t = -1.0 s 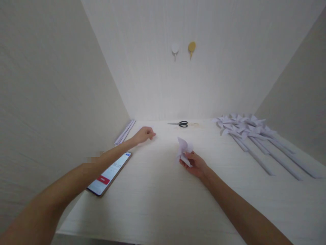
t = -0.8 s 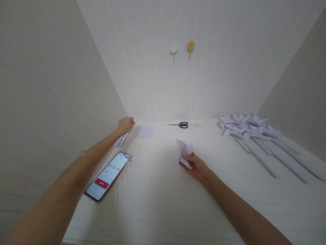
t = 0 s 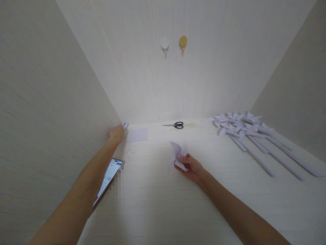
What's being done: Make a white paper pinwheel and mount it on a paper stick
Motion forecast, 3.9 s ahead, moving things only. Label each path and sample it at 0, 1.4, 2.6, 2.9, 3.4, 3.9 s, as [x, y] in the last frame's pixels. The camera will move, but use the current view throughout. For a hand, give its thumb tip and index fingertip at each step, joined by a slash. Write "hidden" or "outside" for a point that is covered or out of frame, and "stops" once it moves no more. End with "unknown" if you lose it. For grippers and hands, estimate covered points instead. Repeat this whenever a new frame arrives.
white paper pinwheel head: hidden [216, 136] [217, 140] [216, 138] [216, 138] [199, 149]
rolled white paper stick: hidden [154, 182] [164, 150] [133, 149] [127, 150] [174, 192]
left hand: [122, 131]/[122, 130] [163, 164]/[164, 162] [167, 146]/[169, 144] [141, 143]/[142, 145] [140, 145]/[136, 145] [178, 165]/[181, 162]

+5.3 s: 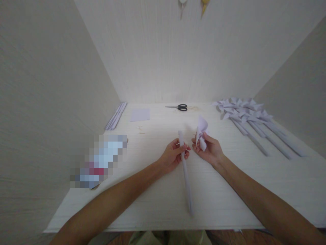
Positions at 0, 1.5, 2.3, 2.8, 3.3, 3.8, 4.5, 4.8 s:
rolled white paper stick: [186, 171] [184, 164] [182, 163] [181, 162] stops
left hand: [190, 146]/[185, 145] [189, 146]/[194, 142] [190, 148]/[193, 142] [187, 147]/[192, 141] [188, 147]/[193, 141] [194, 156]/[195, 140] [189, 156]/[193, 140] [190, 151]/[194, 140]

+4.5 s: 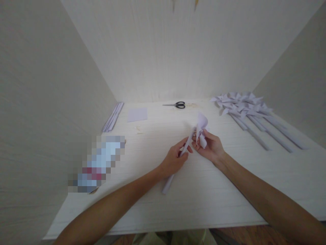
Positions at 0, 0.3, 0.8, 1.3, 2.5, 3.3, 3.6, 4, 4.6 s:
left hand: [189, 154]/[193, 138] [189, 150]/[193, 137] [188, 145]/[192, 143] [189, 146]/[193, 137] [188, 145]/[193, 148] [190, 149]/[194, 139] [188, 147]/[192, 137] [187, 146]/[191, 137] [188, 146]/[192, 150]
right hand: [200, 129]/[201, 130] [201, 130]/[200, 129] [206, 127]/[205, 127] [202, 127]/[200, 127] [197, 129]/[199, 130] [203, 137]/[203, 134] [199, 134]/[202, 131] [199, 132]/[197, 128] [198, 129]/[196, 129]

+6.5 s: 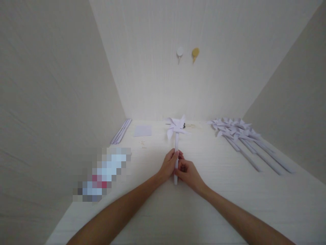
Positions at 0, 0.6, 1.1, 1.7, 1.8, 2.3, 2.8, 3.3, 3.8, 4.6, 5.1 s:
white paper pinwheel head: [176, 127] [164, 135] [179, 140] [178, 138] [178, 138] [184, 140] [180, 139] [181, 137] [186, 140] stops
rolled white paper stick: [176, 157] [173, 163] [179, 172] [180, 171] [181, 171] [177, 173] [179, 172] [180, 171] [176, 171] stops
left hand: [179, 151]/[181, 156] [172, 147]/[174, 148] [182, 155]/[183, 158] [183, 155]/[183, 159] [183, 155]/[182, 159] [184, 159]/[184, 162] [183, 155]/[183, 160] [185, 155]/[183, 161] [184, 158]/[185, 161] stops
right hand: [174, 171]/[181, 173] [173, 175]/[180, 176] [191, 152]/[196, 142] [188, 158]/[184, 149] [186, 160]/[181, 150] [195, 156]/[201, 140] [195, 158]/[190, 148] [190, 161]/[183, 154] [197, 156]/[203, 143] [195, 158]/[196, 149] [196, 157]/[200, 143]

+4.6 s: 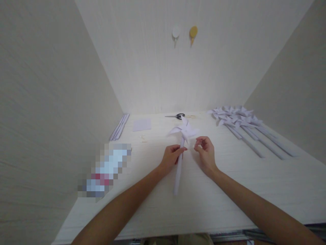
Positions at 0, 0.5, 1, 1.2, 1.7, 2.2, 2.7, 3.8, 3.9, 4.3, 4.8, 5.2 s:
white paper pinwheel head: [184, 131] [187, 131] [183, 129] [186, 131] [184, 132] [187, 131] [185, 132] [164, 127] [164, 127] [190, 107] [279, 120] [277, 131]
rolled white paper stick: [180, 164] [178, 163] [181, 164] [179, 164] [180, 164] [178, 164] [178, 164] [183, 155] [182, 155] [206, 131] [299, 148] [301, 154]
left hand: [185, 148]/[187, 151] [186, 149]/[187, 152] [185, 148]/[186, 153] [185, 149]/[187, 152] [185, 148]/[186, 152] [185, 149]/[186, 153] [186, 148]/[186, 152] [180, 142]/[179, 147] [180, 142]/[179, 148] [182, 144]/[181, 148] [184, 150]/[183, 150] [184, 150]/[183, 150]
right hand: [196, 148]/[197, 140] [198, 147]/[201, 133] [195, 151]/[190, 146] [197, 147]/[198, 139] [195, 147]/[194, 139] [196, 146]/[198, 138] [195, 147]/[194, 138] [180, 153]/[186, 154] [180, 154]/[185, 154] [209, 137]/[212, 132] [293, 152]/[297, 150] [294, 159]/[299, 158]

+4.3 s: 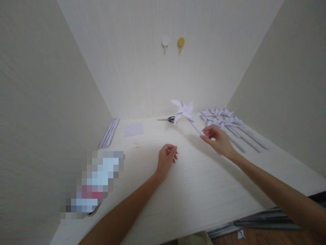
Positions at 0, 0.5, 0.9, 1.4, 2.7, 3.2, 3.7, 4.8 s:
white paper pinwheel head: [183, 111] [256, 119] [255, 129] [258, 131] [256, 130] [257, 131] [255, 129] [255, 129]
rolled white paper stick: [200, 133] [272, 142] [274, 147] [276, 149] [281, 149] [280, 147] [283, 149] [283, 149]
left hand: [177, 146]/[176, 150] [179, 152]/[178, 152] [179, 152]/[179, 152] [179, 153]/[179, 152] [180, 152]/[179, 152] [180, 151]/[177, 149] [177, 149]/[175, 152] [144, 128]/[143, 129]
right hand: [202, 137]/[204, 133] [268, 145]/[270, 143] [269, 152]/[272, 150] [270, 149]/[273, 150] [276, 150]/[282, 149] [270, 144]/[272, 143] [187, 146]/[185, 146] [176, 146]/[175, 147]

